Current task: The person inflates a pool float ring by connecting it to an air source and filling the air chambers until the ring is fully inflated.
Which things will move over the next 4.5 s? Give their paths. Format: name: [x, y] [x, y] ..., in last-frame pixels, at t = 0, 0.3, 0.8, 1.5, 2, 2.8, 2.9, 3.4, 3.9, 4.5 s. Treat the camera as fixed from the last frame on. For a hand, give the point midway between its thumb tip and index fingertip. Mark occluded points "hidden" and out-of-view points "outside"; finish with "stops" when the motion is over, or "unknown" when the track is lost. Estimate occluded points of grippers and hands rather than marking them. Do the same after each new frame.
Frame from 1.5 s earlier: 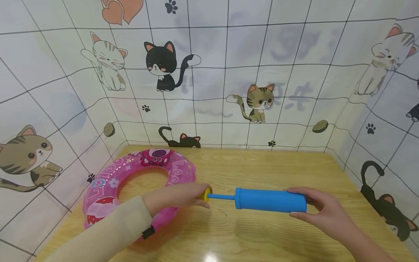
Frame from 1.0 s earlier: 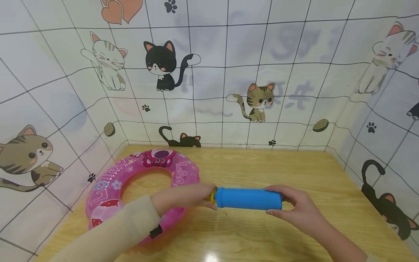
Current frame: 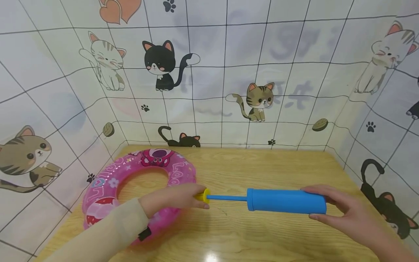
blue hand pump with yellow nozzle: [275, 201] [283, 203] [264, 201] [243, 198] [254, 202] [274, 205] [275, 209] [254, 206] [241, 208] [260, 207]
left hand: [209, 204] [207, 203] [213, 202] [222, 202] [216, 201] [204, 201] [205, 203] [213, 206] [218, 211] [210, 206]
right hand: [309, 202] [319, 204] [296, 202] [268, 201] [282, 207] [310, 209] [309, 211] [283, 210] [268, 212] [291, 210]

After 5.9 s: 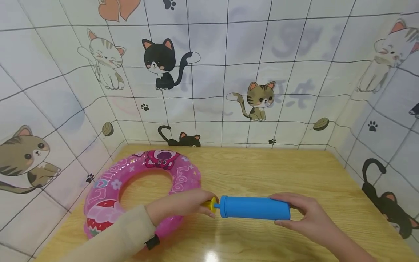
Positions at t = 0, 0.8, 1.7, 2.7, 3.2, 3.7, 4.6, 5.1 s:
blue hand pump with yellow nozzle: [248, 207] [246, 208] [241, 207] [240, 213] [241, 212] [239, 210] stops
pink inflatable swim ring: [143, 195] [146, 196] [147, 197] [148, 195] [150, 196] [155, 196] [160, 196] [167, 193]
left hand: [219, 210] [220, 210] [187, 206] [189, 209] [192, 208] [197, 209] stops
right hand: [275, 209] [272, 209] [272, 207] [265, 217] [264, 213] [240, 208] [229, 214] [232, 215]

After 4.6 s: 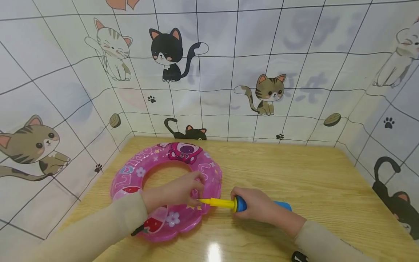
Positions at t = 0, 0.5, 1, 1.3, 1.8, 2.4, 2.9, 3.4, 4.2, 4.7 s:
blue hand pump with yellow nozzle: [243, 205] [243, 204] [245, 203] [251, 202] [264, 196] [287, 189] [308, 191] [320, 195] [327, 201] [326, 202]
right hand: [235, 209] [237, 210] [239, 209] [244, 208] [256, 201] [276, 191] [294, 185] [306, 187] [325, 197] [326, 209]

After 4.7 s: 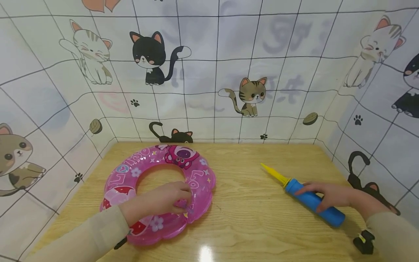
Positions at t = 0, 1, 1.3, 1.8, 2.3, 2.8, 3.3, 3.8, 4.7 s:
blue hand pump with yellow nozzle: [306, 196] [298, 185] [298, 184] [293, 184] stops
right hand: [308, 203] [297, 186] [296, 186] [296, 183] [263, 194] [225, 210] [203, 209] [198, 209] [197, 210]

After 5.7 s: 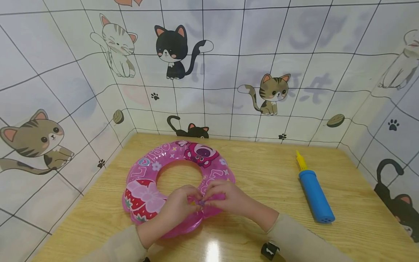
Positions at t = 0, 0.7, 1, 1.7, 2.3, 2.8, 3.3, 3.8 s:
pink inflatable swim ring: [179, 186] [178, 186] [179, 186] [179, 188] [179, 190] [183, 190] [208, 186] [231, 181]
left hand: [206, 206] [207, 206] [207, 207] [210, 209] [198, 208] [173, 205] [178, 202] [193, 197]
right hand: [207, 204] [207, 203] [208, 205] [210, 210] [220, 205] [224, 206] [249, 201] [273, 195]

